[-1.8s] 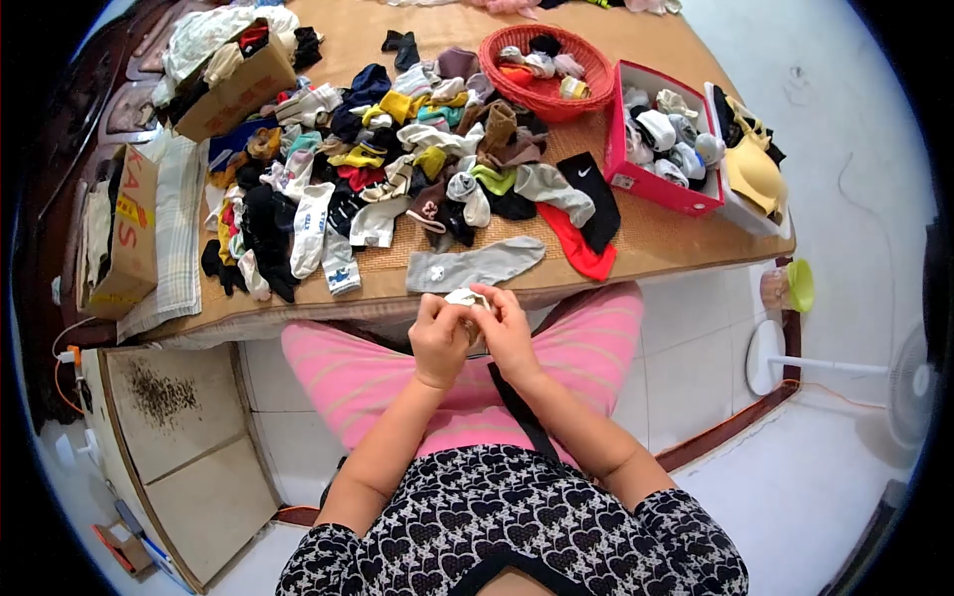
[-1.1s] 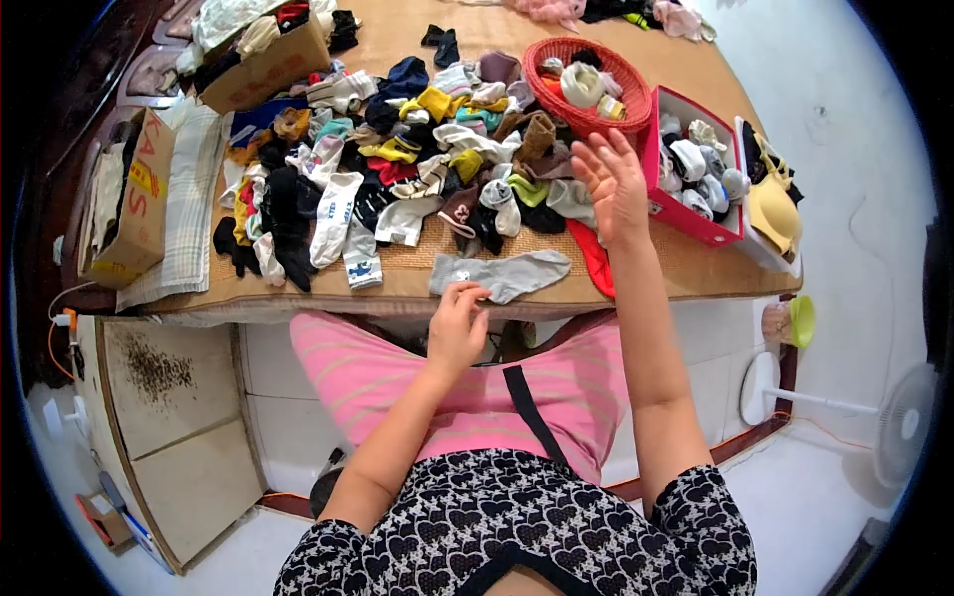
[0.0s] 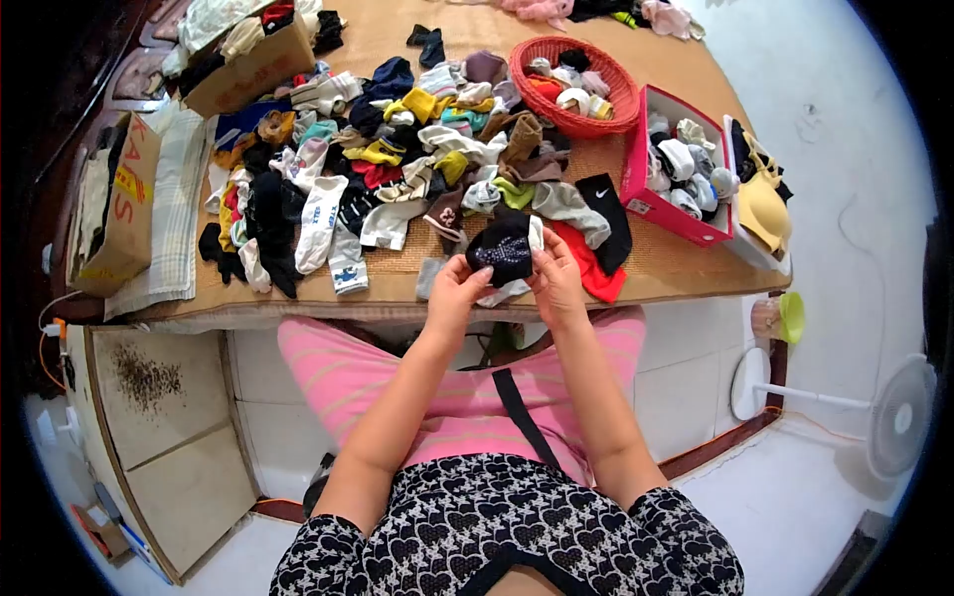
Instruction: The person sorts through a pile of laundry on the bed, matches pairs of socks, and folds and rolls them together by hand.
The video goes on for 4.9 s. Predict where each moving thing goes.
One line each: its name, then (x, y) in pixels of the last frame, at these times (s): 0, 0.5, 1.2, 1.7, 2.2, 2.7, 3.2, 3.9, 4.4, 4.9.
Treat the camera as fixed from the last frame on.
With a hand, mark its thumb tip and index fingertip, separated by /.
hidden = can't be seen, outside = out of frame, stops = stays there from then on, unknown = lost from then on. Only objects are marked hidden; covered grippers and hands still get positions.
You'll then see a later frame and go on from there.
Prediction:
black sock with pale printed figure: (502, 250) (472, 250) (491, 262) (487, 263) (475, 265) stops
small white sock: (537, 234) (682, 165) hidden hidden hidden hidden hidden hidden hidden hidden
dark gray sock with yellow cuff: hidden hidden hidden hidden hidden hidden hidden hidden (542, 138) (537, 118)
brown sock with number 23: (446, 216) (446, 216) (446, 216) (446, 216) (446, 216) (537, 216) hidden hidden (556, 212) (556, 212)
left hand: (484, 267)/(481, 254) (441, 273)/(442, 260) (426, 287)/(432, 273) (410, 280)/(405, 269) (432, 211)/(447, 175) (507, 218)/(515, 209) (387, 153)/(375, 129) (583, 201)/(600, 193) (510, 168)/(500, 151) (538, 154)/(544, 129)
right hand: (536, 247)/(536, 229) (695, 200)/(678, 179) (563, 234)/(553, 225) (559, 251)/(561, 242) (545, 257)/(544, 252) (547, 261)/(550, 253) stops

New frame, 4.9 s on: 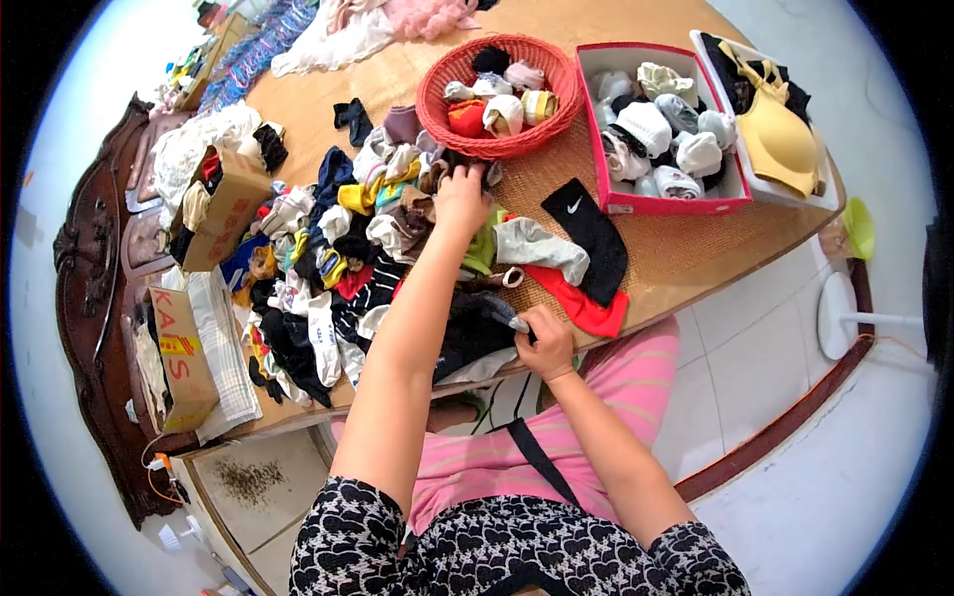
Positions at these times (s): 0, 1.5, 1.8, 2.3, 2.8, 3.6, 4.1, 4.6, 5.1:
dark gray sock with yellow cuff: (464, 162) (390, 365) (429, 390) (363, 435) (394, 427) (391, 446) (402, 466) (394, 447) (436, 453)
dark gray sock with yellow cuff: (489, 307) (461, 325) (461, 325) (474, 322) (474, 323) (409, 428) (439, 447) (438, 439) (443, 446)
left hand: (483, 199)/(478, 169) (381, 396)/(384, 377) (400, 411)/(399, 400) (336, 426)/(343, 417) (372, 423)/(388, 412) (397, 453)/(409, 435) (334, 441)/(342, 431) (351, 439)/(358, 427) (423, 454)/(416, 453)
right hand: (523, 329)/(524, 317) (435, 404)/(435, 395) (459, 343)/(456, 336) (516, 324)/(530, 315) (520, 295)/(490, 286) (420, 471)/(394, 452) (472, 449)/(479, 442) (490, 447)/(484, 422) (434, 458)/(428, 443)

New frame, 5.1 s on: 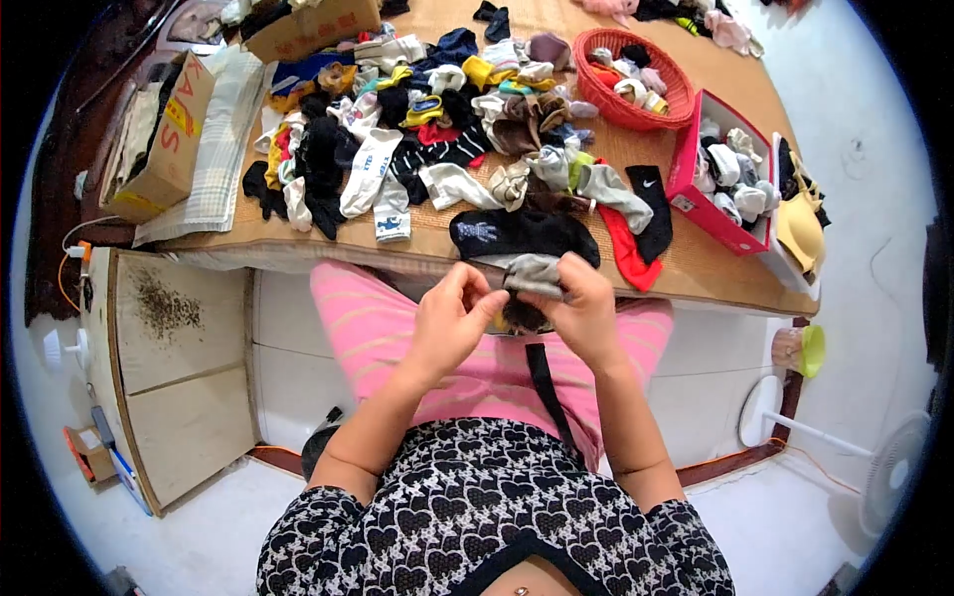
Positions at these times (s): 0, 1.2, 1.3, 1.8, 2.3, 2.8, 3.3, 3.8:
dark gray sock with yellow cuff: (529, 291) (501, 274) (516, 280) (533, 291) (517, 295) (538, 294) (537, 304) (518, 314)
dark gray sock with yellow cuff: (529, 291) (506, 274) (521, 280) (536, 291) (518, 295) (538, 294) (537, 304) (518, 314)
left hand: (497, 294)/(482, 294) (520, 314)/(522, 294) (524, 322)/(525, 303) (536, 324)/(540, 288) (516, 310)/(528, 296) (527, 321)/(534, 300) (504, 312)/(526, 293) (512, 303)/(514, 287)
right hand: (526, 295)/(534, 273) (541, 305)/(548, 290) (544, 293)/(555, 276) (547, 273)/(556, 272) (541, 341)/(534, 327) (530, 322)/(538, 303) (546, 318)/(555, 276) (529, 346)/(525, 349)

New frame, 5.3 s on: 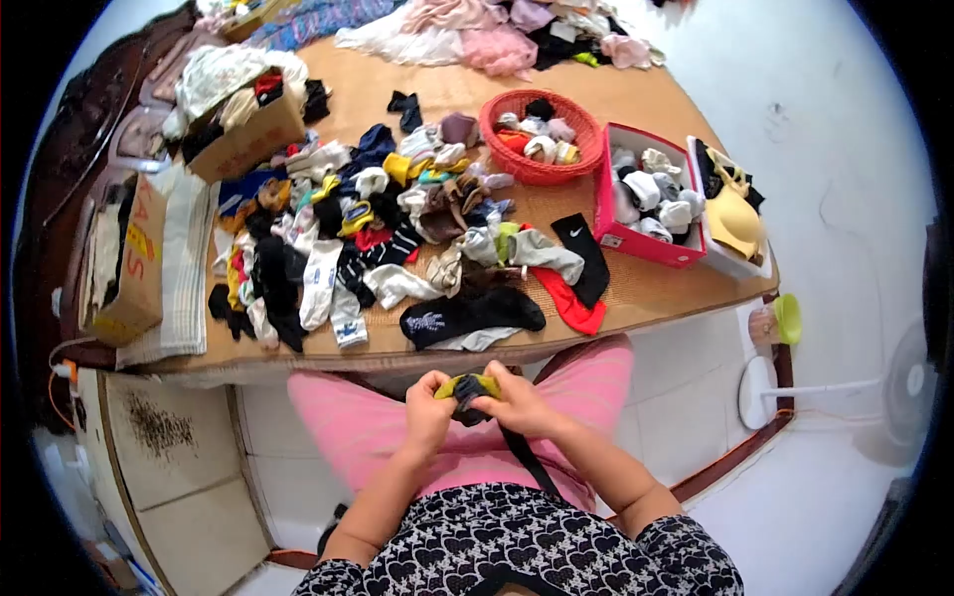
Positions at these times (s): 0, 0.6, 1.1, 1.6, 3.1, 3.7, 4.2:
dark gray sock with yellow cuff: (470, 393) (475, 356) (472, 358) (536, 236) (555, 109) stops
dark gray sock with yellow cuff: (470, 393) (475, 356) (472, 358) (536, 236) (555, 109) stops
rolled black socks with pale stripes: hidden hidden hidden hidden hidden (310, 212) (459, 269)
left hand: (457, 397)/(451, 392) (486, 387)/(488, 375) (466, 383)/(463, 372) (452, 382)/(458, 373) (313, 207)/(290, 176) (332, 241)/(320, 223) (433, 258)/(466, 258)
right hand: (473, 400)/(490, 381) (488, 356)/(484, 356) (480, 367)/(480, 355) (511, 254)/(528, 259) (458, 307)/(461, 285) (461, 309)/(465, 288) (490, 287)/(493, 256)

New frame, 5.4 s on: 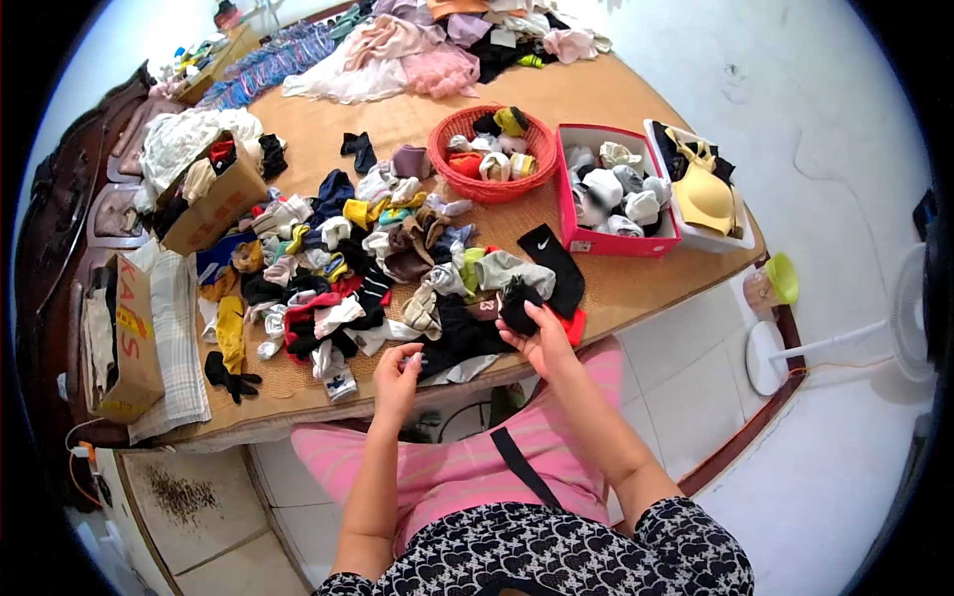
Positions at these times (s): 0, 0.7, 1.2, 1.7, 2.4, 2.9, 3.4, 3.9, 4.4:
rolled black socks with pale stripes: (520, 305) (521, 145) stops
black Nike sock: hidden (254, 288) (254, 288) (251, 279) (420, 336) (434, 364) (437, 382) (421, 366) (431, 367)
black Nike sock: (556, 265) (556, 265) (556, 265) (556, 265) (556, 265) (556, 265) (556, 265) (554, 266) (443, 311)
crimson sock: (304, 314) (311, 301) (384, 306) (371, 313) stops
left hand: (418, 355)/(420, 347) (311, 317)/(304, 306) (385, 308)/(377, 302) (279, 286)/(282, 279) (404, 337)/(403, 323) (369, 338)/(377, 330) (366, 345)/(377, 340) (364, 351)/(390, 340) (377, 355)/(410, 342)
right hand: (528, 304)/(519, 298) (451, 335)/(447, 322) (451, 334)/(447, 323) (452, 332)/(447, 320) (449, 374)/(443, 355) (480, 370)/(482, 364) (495, 395)/(495, 392) (564, 283)/(579, 286) (477, 324)/(469, 297)

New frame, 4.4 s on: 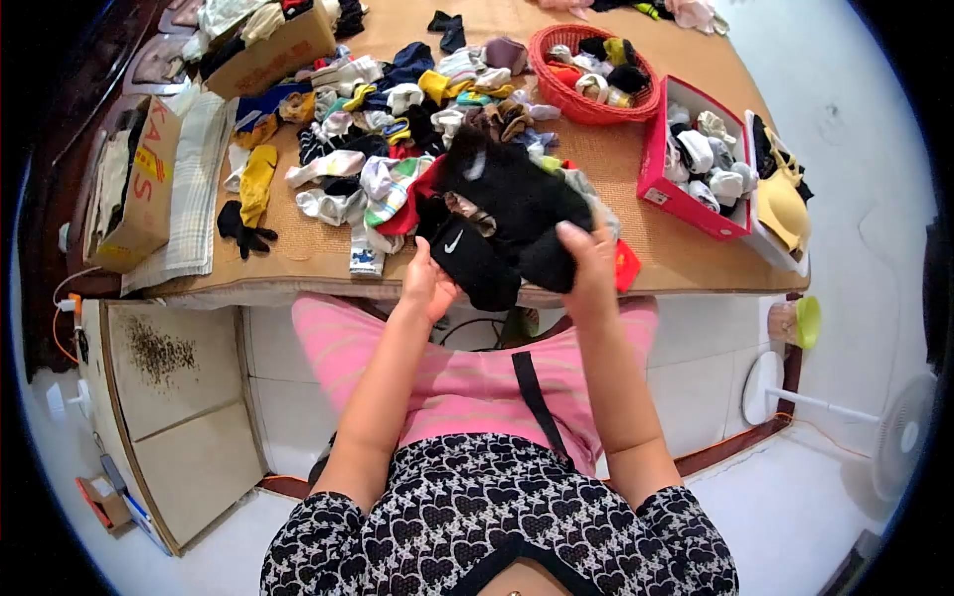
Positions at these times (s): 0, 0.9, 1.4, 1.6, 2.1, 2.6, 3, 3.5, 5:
black Nike sock: (475, 264) (434, 275) (460, 266) (463, 291) (472, 309) (464, 313) (477, 297) (481, 322) (506, 246)
black Nike sock: (525, 201) (445, 266) (466, 262) (468, 285) (481, 304) (475, 306) (485, 292) (487, 317) (506, 241)
left hand: (418, 234)/(458, 231) (382, 228)/(406, 206) (450, 256)/(442, 232) (434, 254)/(417, 233) (470, 315)/(467, 300) (482, 315)/(484, 293) (469, 287)/(469, 259) (440, 274)/(447, 287) (493, 282)/(512, 297)
right hand: (561, 227)/(557, 196) (498, 316)/(501, 331) (476, 297)/(480, 274) (487, 294)/(489, 286) (516, 275)/(500, 269) (500, 280)/(493, 268) (488, 293)/(485, 274) (497, 320)/(492, 310) (515, 321)/(509, 298)

